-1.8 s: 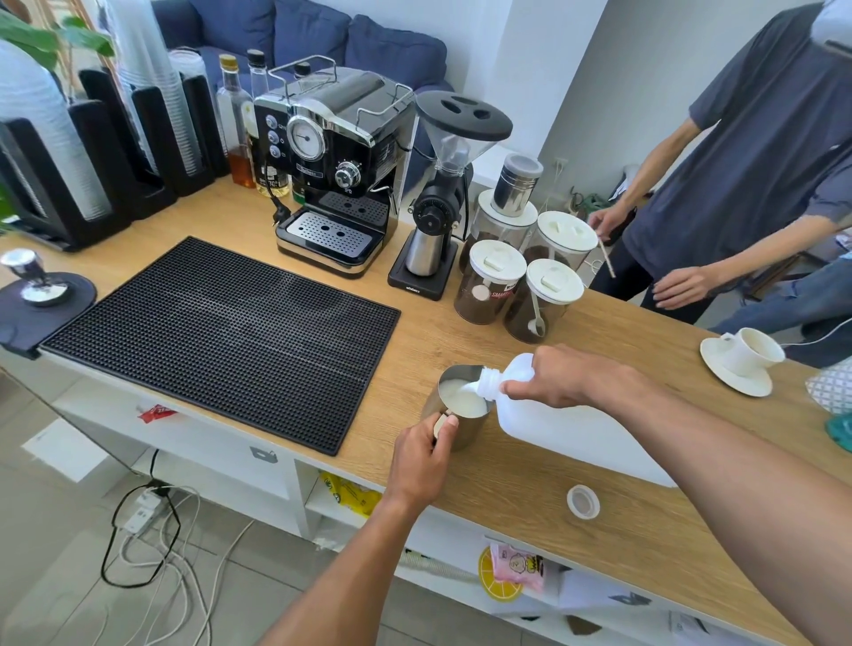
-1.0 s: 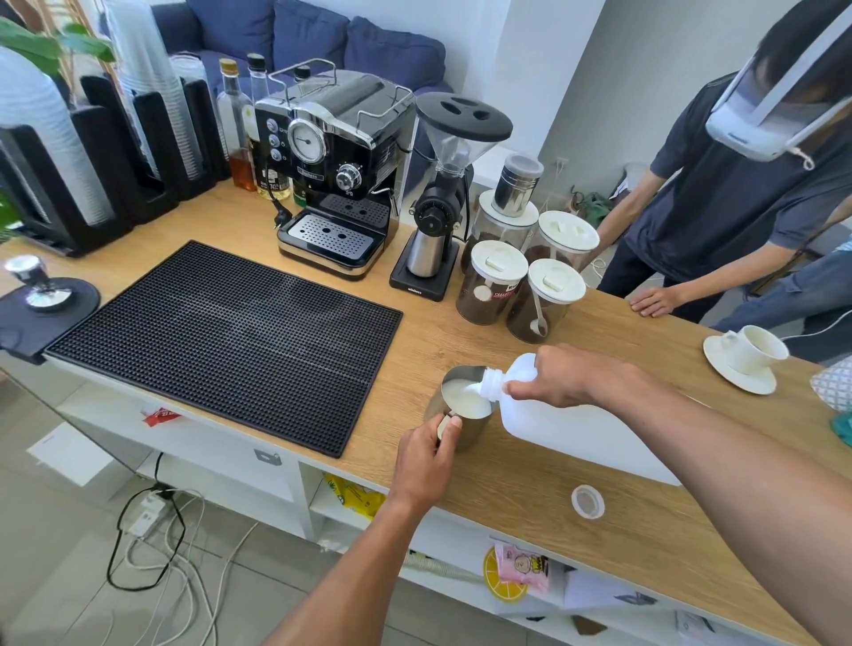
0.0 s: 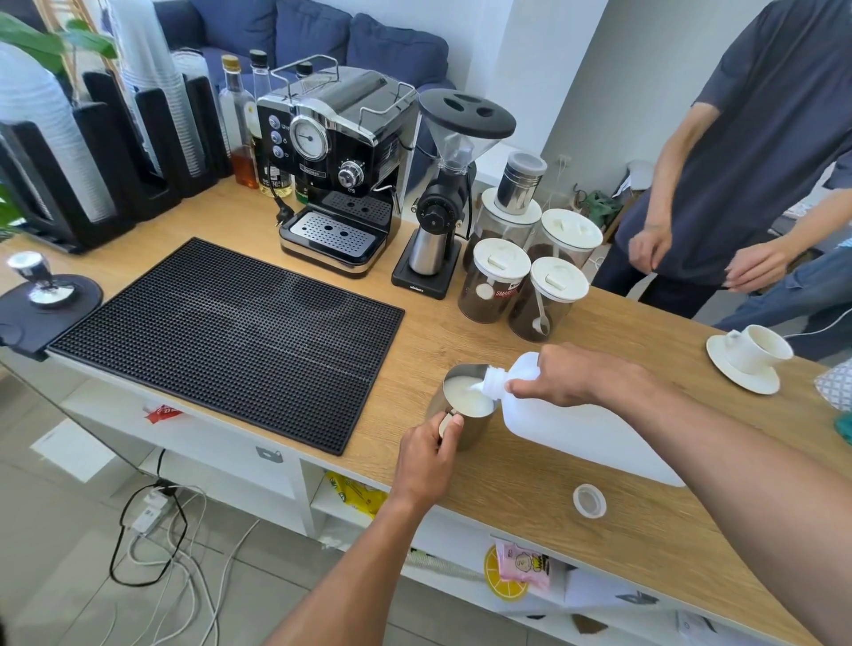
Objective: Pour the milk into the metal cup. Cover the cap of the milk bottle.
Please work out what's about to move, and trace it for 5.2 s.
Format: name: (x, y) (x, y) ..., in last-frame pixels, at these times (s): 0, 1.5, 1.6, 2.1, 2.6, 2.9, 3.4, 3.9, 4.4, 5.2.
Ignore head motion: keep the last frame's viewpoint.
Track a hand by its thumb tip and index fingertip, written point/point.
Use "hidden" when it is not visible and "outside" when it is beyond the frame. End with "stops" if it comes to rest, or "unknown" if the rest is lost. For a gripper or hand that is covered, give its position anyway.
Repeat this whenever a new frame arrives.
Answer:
white plastic milk bottle: (590, 422) (576, 410) (567, 416) (571, 437) (582, 450) (579, 449) (577, 449) stops
white bottle cap: (590, 501) (590, 501) (590, 501) (590, 501) (594, 502) (596, 503) (600, 504) (642, 457) (694, 404) (635, 398)
left hand: (455, 415)/(447, 447) (465, 408)/(456, 440) (465, 409)/(456, 440) (464, 411)/(464, 433) (519, 420)/(488, 390) (601, 467)/(538, 366) (596, 460)/(537, 382) (594, 458)/(533, 380) (592, 469)/(535, 384) (595, 470)/(533, 383)
right hand: (507, 380)/(554, 386) (587, 341)/(612, 397) (587, 351)/(601, 406) (613, 406)/(610, 463) (621, 420)/(615, 477) (636, 431)/(606, 472) (586, 509)/(601, 484) (620, 461)/(636, 442) (670, 417)/(667, 363) (615, 410)/(599, 359)

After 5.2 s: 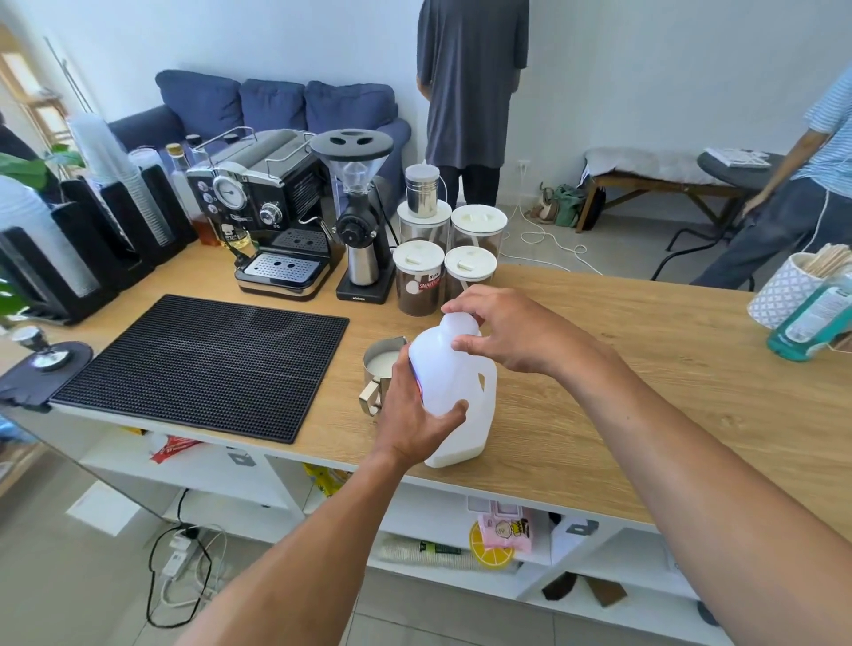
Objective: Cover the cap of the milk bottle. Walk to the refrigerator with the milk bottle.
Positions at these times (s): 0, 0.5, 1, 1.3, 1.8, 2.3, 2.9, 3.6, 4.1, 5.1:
white plastic milk bottle: (454, 392) (455, 392) (457, 391) (461, 389) (462, 390) (459, 390) (465, 368) (588, 451) outside hidden
white bottle cap: (459, 326) (459, 327) (459, 326) (463, 323) (464, 327) (459, 326) (481, 299) (660, 373) outside hidden
left hand: (469, 400)/(418, 343) (475, 400)/(419, 341) (471, 399)/(419, 341) (476, 398)/(420, 342) (477, 398)/(421, 344) (472, 403)/(419, 341) (482, 375)/(445, 326) (613, 449)/(598, 388) outside unknown
right hand: (449, 340)/(439, 305) (472, 336)/(433, 321) (441, 341)/(443, 317) (443, 319)/(488, 321) (449, 346)/(443, 311) (432, 339)/(459, 315) (462, 307)/(477, 280) (657, 411)/(641, 441) outside unknown

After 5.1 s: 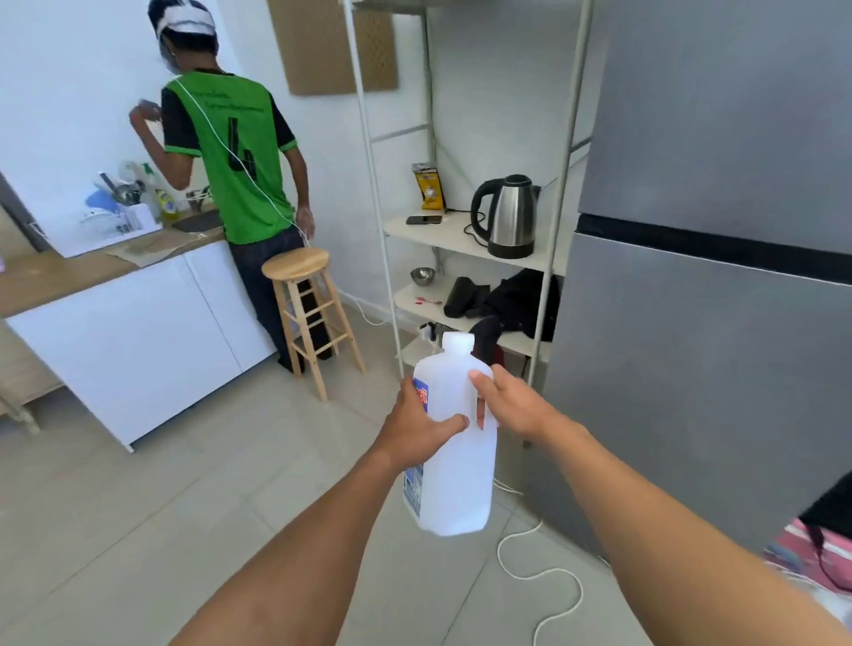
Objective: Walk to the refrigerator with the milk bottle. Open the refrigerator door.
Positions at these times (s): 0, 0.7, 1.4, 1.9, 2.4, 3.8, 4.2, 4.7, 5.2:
white plastic milk bottle: (453, 440) (520, 320) (530, 270) (541, 274) (530, 273) (527, 309) (555, 347) (617, 393) (713, 484)
white bottle cap: (458, 342) (533, 244) (544, 215) (558, 222) (547, 218) (558, 235) (599, 264) (690, 297) (836, 385)
grey lower refrigerator door: (692, 406) (692, 406) (692, 406) (715, 395) (709, 398) (694, 454) (688, 502) (762, 570) (814, 628)
left hand: (469, 417)/(430, 382) (535, 302)/(495, 279) (547, 261)/(512, 241) (558, 269)/(524, 245) (548, 266)/(513, 243) (553, 302)/(508, 262) (588, 343)/(539, 289) (657, 391)/(601, 313) (773, 498)/(703, 384)
right hand: (473, 370)/(482, 394) (570, 296)/(568, 299) (594, 249)/(606, 233) (608, 249)/(615, 236) (607, 257)/(614, 234) (589, 280)/(647, 286) (646, 347)/(702, 335) outside outside

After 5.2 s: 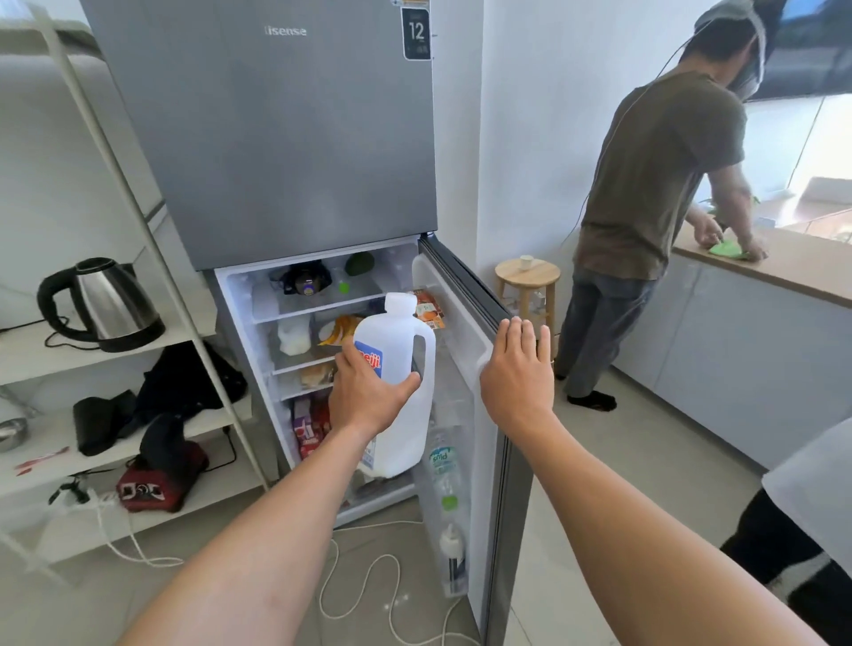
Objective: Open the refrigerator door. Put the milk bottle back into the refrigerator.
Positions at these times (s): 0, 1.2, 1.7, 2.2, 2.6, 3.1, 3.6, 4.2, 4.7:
white plastic milk bottle: (394, 389) (377, 446) (371, 453) (364, 451) (373, 451) (391, 463) (413, 467) (434, 469) (453, 486)
white bottle cap: (401, 304) (358, 383) (355, 405) (353, 423) (360, 433) (379, 451) (404, 456) (432, 459) (456, 479)
grey lower refrigerator door: (473, 433) (497, 397) stops
left hand: (416, 372)/(355, 341) (387, 429)/(343, 382) (378, 455)/(352, 409) (368, 457)/(344, 425) (379, 455)/(351, 439) (400, 464)/(373, 457) (421, 472)/(396, 463) (444, 485)/(422, 464) (457, 512)/(441, 474)
right hand: (497, 359)/(511, 322) (389, 414)/(391, 402) (381, 426)/(387, 422) (373, 433)/(379, 428) (406, 439)/(412, 423) (425, 471)/(424, 438) (437, 469)/(427, 432) (434, 465)/(428, 433) (424, 461)/(425, 433)

